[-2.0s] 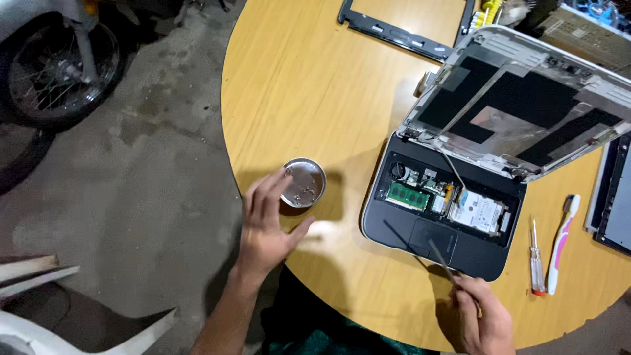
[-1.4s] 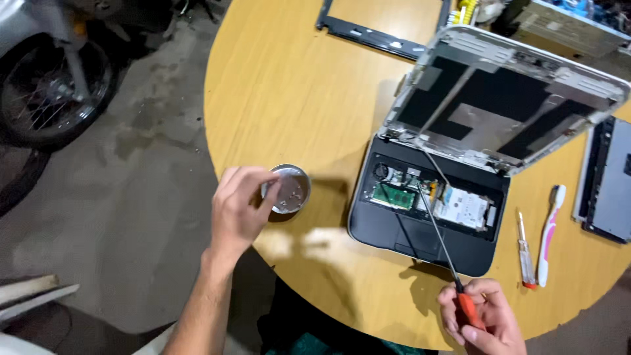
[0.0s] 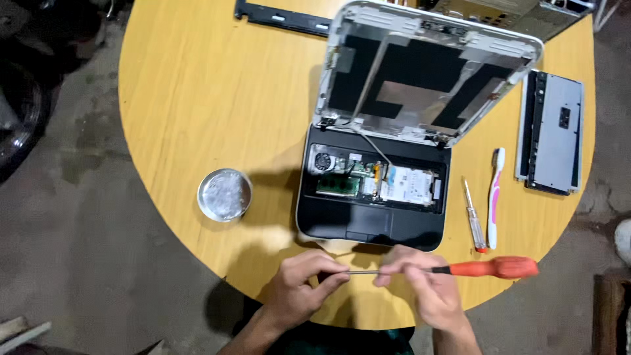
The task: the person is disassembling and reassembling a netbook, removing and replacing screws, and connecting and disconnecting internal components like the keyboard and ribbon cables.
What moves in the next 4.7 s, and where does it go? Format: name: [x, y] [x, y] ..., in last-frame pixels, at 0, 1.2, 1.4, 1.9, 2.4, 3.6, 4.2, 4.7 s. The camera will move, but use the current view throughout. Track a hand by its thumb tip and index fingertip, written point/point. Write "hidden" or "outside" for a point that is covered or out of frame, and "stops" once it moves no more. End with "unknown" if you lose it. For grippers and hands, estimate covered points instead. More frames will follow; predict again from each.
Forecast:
long red-handled screwdriver: [449, 269] [437, 217] [370, 201] [280, 177] stops
left hand: [348, 276]/[347, 269] [304, 248]/[312, 236] [267, 249]/[268, 243] [240, 214]/[154, 172] [235, 213]/[168, 173] [217, 205]/[196, 189] [204, 202]/[197, 187] [206, 202]/[201, 187]
right hand: [398, 267]/[380, 274] [389, 210]/[366, 200] [321, 202]/[307, 202] [237, 174]/[232, 182] stops

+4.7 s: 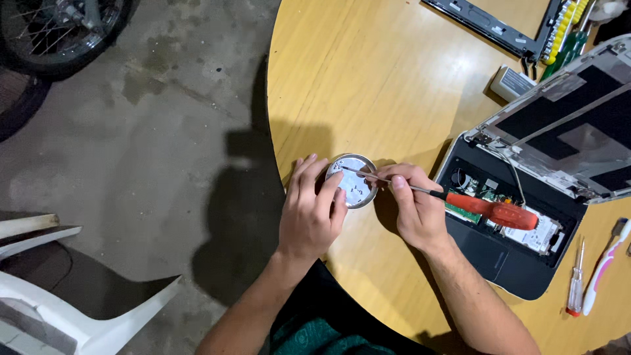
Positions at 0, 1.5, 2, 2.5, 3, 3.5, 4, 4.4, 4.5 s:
long red-handled screwdriver: [445, 196] [444, 197] [458, 196] [469, 195] [471, 194] [474, 195] [479, 194] [495, 200] [512, 210]
left hand: [342, 189]/[341, 173] [346, 192]/[340, 173] [347, 176]/[338, 162] [344, 170]/[342, 165] [347, 170]/[344, 168] [344, 171]/[342, 170] [355, 176]/[356, 169] [370, 185]/[359, 182] [378, 190]/[368, 188]
right hand: [398, 174]/[381, 176] [398, 178]/[379, 177] [410, 176]/[389, 178] [422, 175]/[397, 178] [423, 176]/[399, 178] [424, 175]/[400, 178] [431, 177]/[405, 181] [451, 187]/[421, 188] [468, 192]/[434, 192]

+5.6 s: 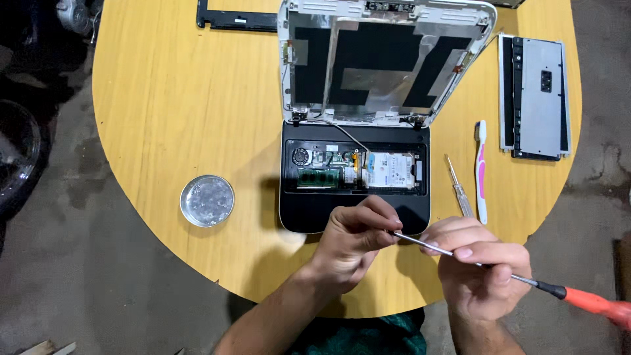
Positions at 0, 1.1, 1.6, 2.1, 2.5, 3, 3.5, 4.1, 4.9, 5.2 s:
long red-handled screwdriver: [554, 290] [580, 291] [592, 298] [617, 327] [619, 307] [545, 248] [491, 154] [424, 128] [390, 123] [390, 115]
left hand: [395, 242]/[394, 227] [406, 226]/[419, 209] [418, 236]/[421, 227] [422, 235]/[429, 228] [421, 245]/[424, 234] [379, 230]/[378, 221] [359, 185]/[343, 144] [336, 163]/[342, 155] [382, 132]/[383, 119] [377, 123]/[389, 120]
right hand: [504, 269]/[464, 257] [522, 263]/[482, 251] [538, 273]/[497, 257] [556, 294]/[512, 274] [546, 281]/[504, 268] [449, 236]/[420, 228] [426, 154]/[399, 161] [382, 131]/[372, 143] [367, 137]/[378, 145] [364, 142]/[378, 143]

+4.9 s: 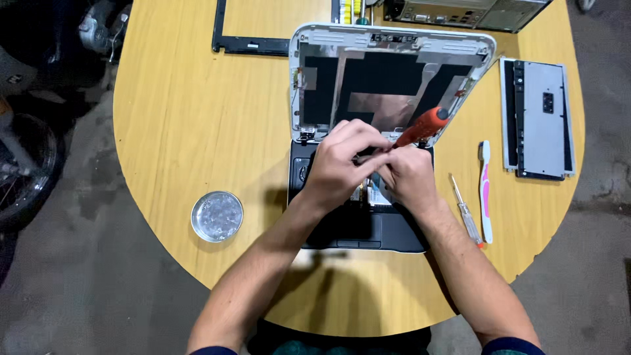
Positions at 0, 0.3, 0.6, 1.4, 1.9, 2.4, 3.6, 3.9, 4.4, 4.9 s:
long red-handled screwdriver: [396, 144] [396, 136] [399, 141] [402, 137] [407, 125] [418, 131] [408, 126] [408, 128] [412, 132] [416, 135]
left hand: [388, 153]/[390, 141] [383, 145]/[395, 142] [384, 148]/[399, 145] [388, 148]/[398, 149] [407, 135]/[413, 127] [412, 135]/[421, 148] [403, 131]/[414, 143] [406, 131]/[416, 146] [406, 130]/[421, 147] [408, 128]/[423, 150]
right hand: [373, 156]/[384, 163] [371, 161]/[385, 163] [368, 161]/[382, 166] [417, 127]/[432, 105] [421, 126]/[425, 113] [428, 130]/[440, 117] [418, 120]/[422, 110] [418, 122]/[423, 111] [418, 125]/[429, 118] [414, 128]/[431, 116]

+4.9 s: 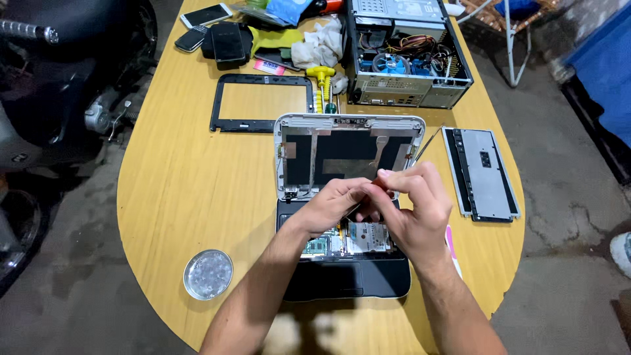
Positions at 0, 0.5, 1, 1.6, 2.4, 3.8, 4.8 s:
long red-handled screwdriver: [375, 189] [461, 234] [428, 305] [450, 274] [466, 271] [426, 246] [420, 265]
left hand: [370, 185]/[384, 202] [365, 243]/[381, 246] [352, 325]/[360, 319] [312, 289]/[310, 281] [323, 297]/[320, 284] [340, 293]/[326, 273] [355, 308]/[361, 288]
right hand: [371, 184]/[381, 175] [512, 223]/[543, 225] [387, 312]/[381, 315] [414, 271]/[404, 277] [459, 283]/[451, 309] [423, 260]/[432, 275] [422, 282]/[417, 268]

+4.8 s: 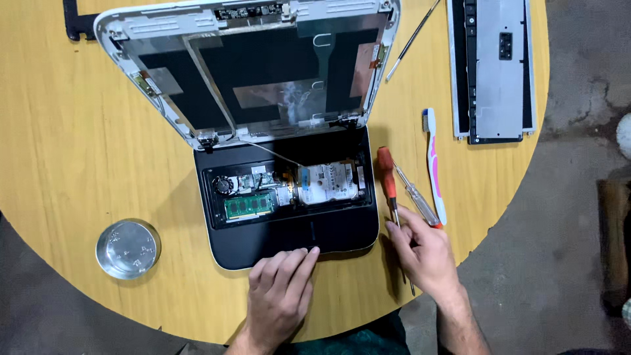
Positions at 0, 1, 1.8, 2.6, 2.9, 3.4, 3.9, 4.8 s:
long red-handled screwdriver: [393, 206] [384, 187] [269, 237] [127, 236] [115, 241] [126, 240] [132, 234] [139, 231]
left hand: [309, 269]/[315, 248] [298, 273]/[304, 253] [142, 319]/[149, 309] [108, 277]/[87, 263] [116, 279]/[93, 261] [137, 276]/[116, 260] [130, 278]/[121, 262] [136, 275]/[121, 263]
right hand: [393, 227]/[389, 210] [383, 207]/[390, 186] [239, 266]/[256, 261] [99, 247]/[107, 240] [88, 254]/[103, 250] [95, 257]/[107, 255] [105, 248]/[115, 246] [115, 244]/[118, 238]

